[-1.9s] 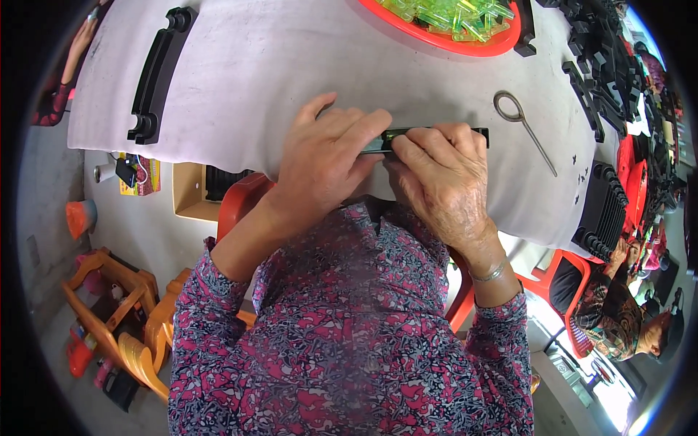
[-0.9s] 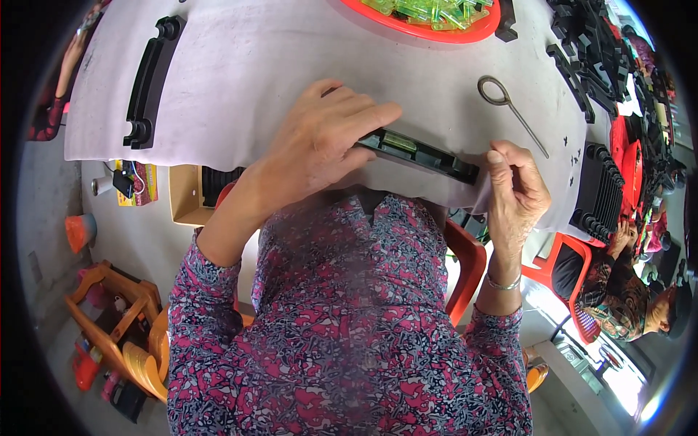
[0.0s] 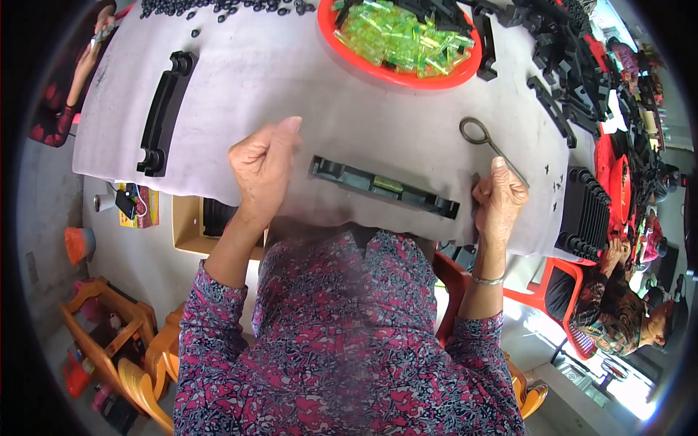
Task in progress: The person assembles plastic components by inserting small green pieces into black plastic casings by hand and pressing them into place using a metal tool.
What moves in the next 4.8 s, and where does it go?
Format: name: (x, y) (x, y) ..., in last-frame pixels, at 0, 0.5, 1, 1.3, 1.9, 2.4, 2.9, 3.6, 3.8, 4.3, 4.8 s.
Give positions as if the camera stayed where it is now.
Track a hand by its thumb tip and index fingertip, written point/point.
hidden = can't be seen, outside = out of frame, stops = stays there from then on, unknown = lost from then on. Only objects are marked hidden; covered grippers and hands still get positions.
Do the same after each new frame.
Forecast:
small black plastic insert: hidden hidden hidden hidden (468, 68) (413, 199) (411, 215) (401, 179) stops
left hand: (291, 121)/(296, 146) (308, 120)/(299, 158) (316, 122)/(303, 158) (323, 126)/(304, 157) (339, 136)/(325, 121) (380, 214)/(387, 206) (385, 232)/(396, 213) (374, 195)/(374, 168) (373, 194)/(377, 167) (371, 197)/(375, 168) (367, 198)/(376, 170)
right hand: (500, 154)/(493, 191) (484, 62)/(483, 62) (456, 36)/(452, 24) (455, 36)/(455, 30) (454, 71)/(456, 66) (408, 200)/(411, 189) (419, 207)/(419, 203) (423, 178)/(423, 176) (419, 173)/(419, 171) (417, 172)/(420, 170) (422, 170)/(431, 163)

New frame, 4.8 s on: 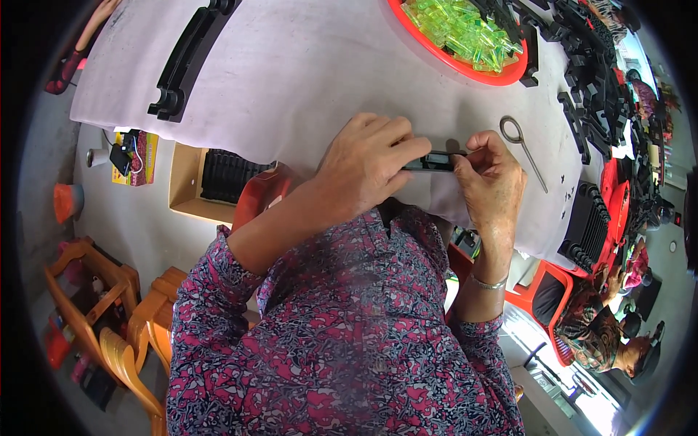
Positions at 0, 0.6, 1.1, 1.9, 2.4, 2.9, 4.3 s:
long black plastic casing: (423, 161) (427, 161) (431, 159) (431, 158) (432, 156) (435, 158) (433, 171)
metal tool with loop handle: (526, 149) (526, 149) (526, 149) (526, 149) (526, 149) (526, 149) (565, 172)
small black plastic insert: (436, 161) (435, 162) (439, 161) (428, 161) (425, 159) (437, 161) (448, 177)
left hand: (404, 176)/(421, 149) (397, 173)/(416, 161) (397, 174)/(417, 163) (396, 179)/(416, 164) (390, 178)/(416, 162) (398, 178)/(419, 163) (422, 185)/(436, 173)
right hand: (460, 158)/(469, 152) (454, 157)/(462, 153) (451, 169)/(463, 156) (435, 180)/(436, 163) (429, 179)/(435, 171) (455, 174)/(468, 155) (570, 155)/(566, 162)

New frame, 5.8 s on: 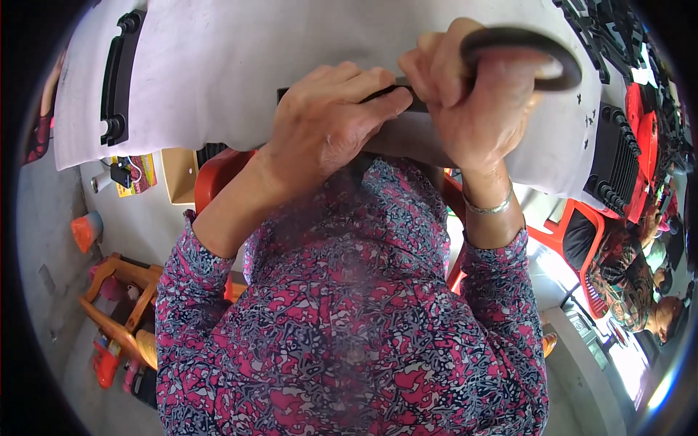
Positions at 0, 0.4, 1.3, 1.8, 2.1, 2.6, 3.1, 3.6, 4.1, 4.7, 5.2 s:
metal tool with loop handle: (464, 68) (506, 72) (519, 81) (525, 82) (514, 80) (513, 69) (523, 76) (517, 72) (512, 72) (511, 68) (501, 76)
left hand: (376, 118)/(401, 100) (376, 114)/(397, 96) (372, 114)/(396, 97) (382, 111)/(397, 83) (387, 112)/(402, 79) (388, 109)/(404, 80) (389, 108)/(403, 86) (385, 111)/(399, 94) (380, 111)/(397, 96) (377, 105)/(394, 95) (373, 105)/(392, 92)
right hand: (571, 51)/(472, 84) (569, 68)/(506, 90) (570, 60)/(508, 83) (585, 64)/(529, 85) (579, 64)/(520, 86) (574, 47)/(522, 77) (583, 55)/(535, 85) (579, 50)/(527, 78) (564, 44)/(520, 75) (551, 36)/(507, 70) (517, 49)/(484, 77)

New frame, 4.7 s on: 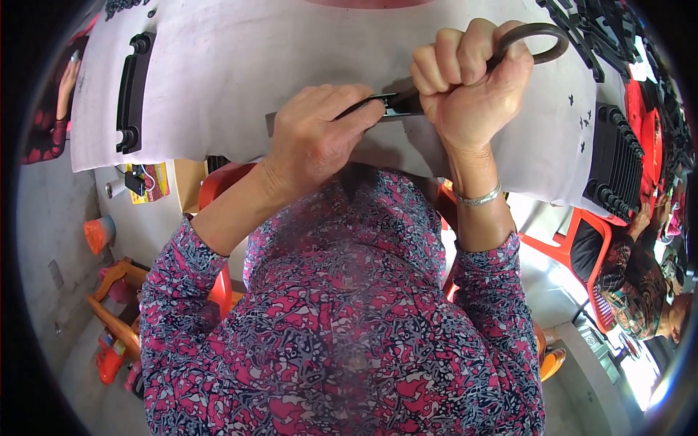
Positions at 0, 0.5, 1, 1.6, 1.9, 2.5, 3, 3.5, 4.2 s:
long black plastic casing: (366, 108) (366, 108) (366, 110) (366, 111) (366, 111) (366, 110) (364, 111) (362, 111) (348, 111)
metal tool with loop handle: (478, 72) (449, 77) (479, 78) (484, 85) stops
left hand: (362, 121)/(376, 110) (358, 121)/(374, 108) (365, 122)/(377, 110) (363, 122)/(379, 109) (362, 121)/(378, 110) (364, 122)/(378, 109) (363, 122)/(375, 110) (364, 122)/(377, 107) (339, 102)/(357, 89)
right hand: (520, 34)/(480, 75) (468, 49)/(446, 83) (530, 49)/(493, 76) (531, 47)/(488, 87) (534, 49)/(490, 83) (538, 50)/(494, 83) (530, 45)/(493, 85) (530, 47)/(494, 81) (535, 51)/(498, 81)

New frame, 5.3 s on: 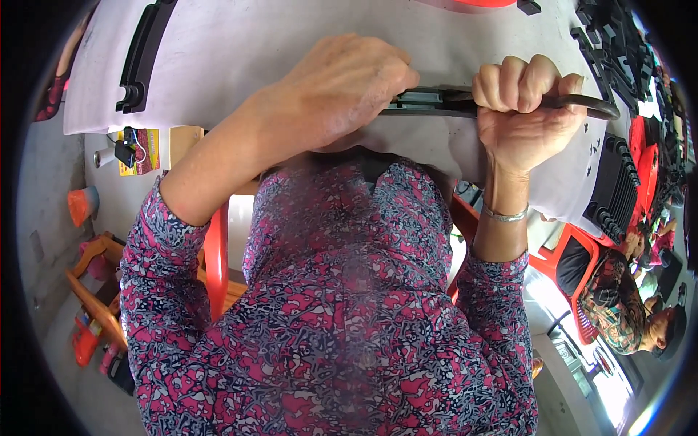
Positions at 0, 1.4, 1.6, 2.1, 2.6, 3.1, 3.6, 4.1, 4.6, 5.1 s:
long black plastic casing: (395, 100) (406, 103) (404, 104) (408, 110) (417, 104) (418, 102) (416, 101) (416, 99) (386, 97) (376, 95)
metal tool with loop handle: (528, 100) (532, 104) (535, 103) (532, 109) (542, 92) (531, 89) stops
small black plastic insert: (419, 100) hidden hidden hidden (421, 105) (423, 103) (425, 101) (425, 98) (383, 97) (371, 94)
left hand: (382, 92)/(393, 87) (426, 97)/(438, 87) (426, 98)/(441, 86) (431, 109)/(442, 99) (408, 119)/(425, 85) (406, 117)/(418, 90) (404, 110)/(418, 89) (407, 111)/(423, 81) (369, 113)/(389, 57) (372, 105)/(397, 42)
right hand: (573, 80)/(538, 99) (587, 82)/(542, 115) (587, 83)/(540, 113) (585, 92)/(532, 119) (528, 61)/(528, 82) (490, 107)/(497, 92) (442, 136)/(463, 96) (440, 135)/(470, 93) (438, 129)/(426, 94) (398, 130)/(384, 117)

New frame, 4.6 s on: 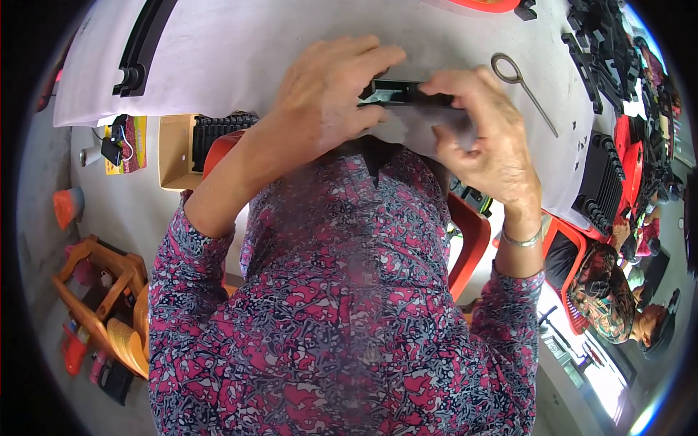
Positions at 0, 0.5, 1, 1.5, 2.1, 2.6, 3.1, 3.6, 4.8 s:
long black plastic casing: (395, 93) (385, 90) (384, 88) (398, 90) (417, 89) (423, 91) (403, 87) (404, 89) (401, 95)
metal tool with loop handle: (527, 88) (527, 88) (527, 88) (527, 88) (527, 88) (524, 87) (560, 95) (544, 92) (535, 95)
left hand: (375, 108)/(400, 54) (379, 100)/(409, 40) (380, 103)/(409, 45) (374, 101)/(416, 42) (420, 107)/(410, 46) (406, 108)/(433, 47) (383, 94)/(428, 50) (404, 106)/(420, 74) (402, 106)/(423, 72)
right hand: (444, 125)/(436, 90) (404, 125)/(392, 111) (403, 124)/(392, 106) (449, 114)/(454, 84) (408, 126)/(433, 113) (505, 74)/(519, 59) (555, 65)/(544, 68) (622, 85)/(579, 108) (594, 73)/(562, 103)

